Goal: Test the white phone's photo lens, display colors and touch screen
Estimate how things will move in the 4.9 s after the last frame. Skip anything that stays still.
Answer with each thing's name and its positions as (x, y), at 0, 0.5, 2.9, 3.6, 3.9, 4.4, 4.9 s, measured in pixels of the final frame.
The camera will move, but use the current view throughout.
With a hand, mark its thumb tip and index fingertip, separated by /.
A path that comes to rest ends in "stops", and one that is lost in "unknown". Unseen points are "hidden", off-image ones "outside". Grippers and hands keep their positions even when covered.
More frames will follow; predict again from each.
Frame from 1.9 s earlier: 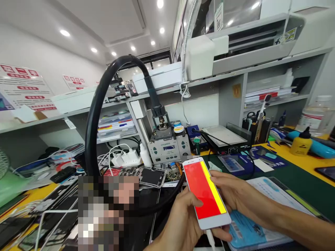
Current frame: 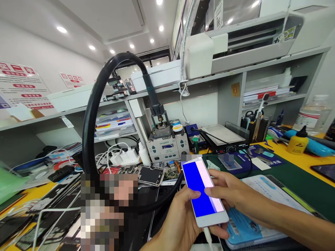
left hand: (199, 191)/(210, 181) (197, 190)/(215, 183) (212, 199)/(199, 179) (201, 193)/(204, 178) (195, 180)/(207, 178) (196, 182)/(208, 180) (207, 206)/(206, 180)
right hand: (203, 190)/(194, 178) (207, 193)/(193, 176) (212, 194)/(202, 180) (213, 190)/(197, 178) (213, 190)/(197, 178) (210, 184)/(195, 177) (210, 184)/(197, 179)

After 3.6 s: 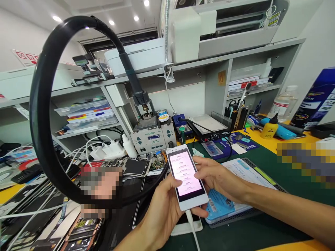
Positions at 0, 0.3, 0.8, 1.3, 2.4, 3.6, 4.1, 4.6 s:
left hand: (183, 180)/(187, 165) (178, 168)/(190, 166) (179, 170)/(191, 167) (187, 192)/(189, 167) (177, 174)/(189, 163) (176, 173)/(190, 164) (184, 188)/(187, 164) (184, 182)/(187, 165)
right hand: (193, 176)/(180, 167) (193, 176)/(180, 166) (191, 170)/(178, 165) (191, 171)/(180, 167) (188, 166)/(179, 164) (189, 162)/(181, 166) (192, 173)/(181, 168) (191, 167)/(180, 166)

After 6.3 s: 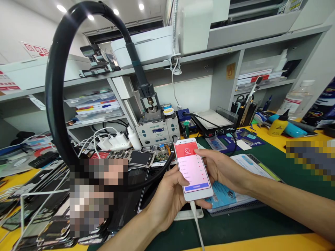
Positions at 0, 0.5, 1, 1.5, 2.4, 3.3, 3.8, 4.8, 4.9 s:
left hand: (190, 183)/(195, 158) (189, 175)/(198, 160) (186, 164)/(197, 159) (194, 182)/(196, 159) (184, 160)/(198, 157) (178, 158)/(195, 155) stops
right hand: (194, 151)/(186, 164) (197, 149)/(185, 160) (196, 150)/(185, 163) (196, 151)/(185, 161) (195, 148)/(186, 162) (195, 170)/(185, 161) (195, 172)/(185, 162) (196, 162)/(184, 158) (195, 161)/(184, 158)

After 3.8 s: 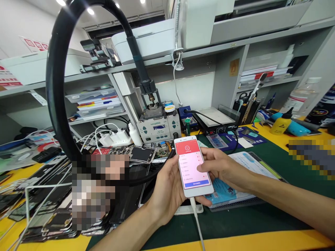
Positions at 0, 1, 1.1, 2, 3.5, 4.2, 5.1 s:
left hand: (179, 155)/(196, 151) (178, 154)/(197, 151) (178, 155)/(197, 152) (180, 155)/(196, 150) (178, 155)/(200, 153) (182, 157)/(196, 154) (195, 169)/(199, 162)
right hand: (196, 168)/(186, 158) (196, 158)/(185, 155) (196, 158)/(185, 155) (197, 161)/(186, 157) (196, 155)/(190, 160) (194, 153)/(185, 154) (195, 151)/(188, 161)

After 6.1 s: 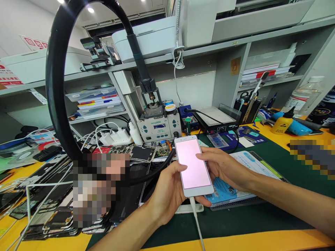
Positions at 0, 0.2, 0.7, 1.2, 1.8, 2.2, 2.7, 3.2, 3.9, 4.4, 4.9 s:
left hand: (186, 165)/(194, 153) (186, 166)/(195, 154) (192, 168)/(198, 159) (187, 164)/(199, 157) (187, 166)/(196, 154) (186, 165)/(195, 155) (192, 167)/(195, 154) (186, 165)/(194, 154) stops
right hand: (195, 155)/(185, 153) (192, 158)/(186, 156) (192, 156)/(187, 160) (192, 156)/(187, 160) (194, 156)/(189, 159) (191, 158)/(187, 158) (192, 156)/(186, 157) stops

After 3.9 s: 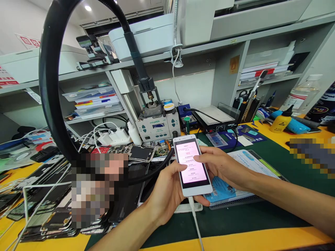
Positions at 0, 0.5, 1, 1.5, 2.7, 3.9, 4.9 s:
left hand: (186, 164)/(195, 154) (187, 165)/(195, 154) (186, 165)/(194, 155) (192, 166)/(195, 154) (191, 166)/(194, 151) (196, 168)/(198, 157) (192, 169)/(194, 154)

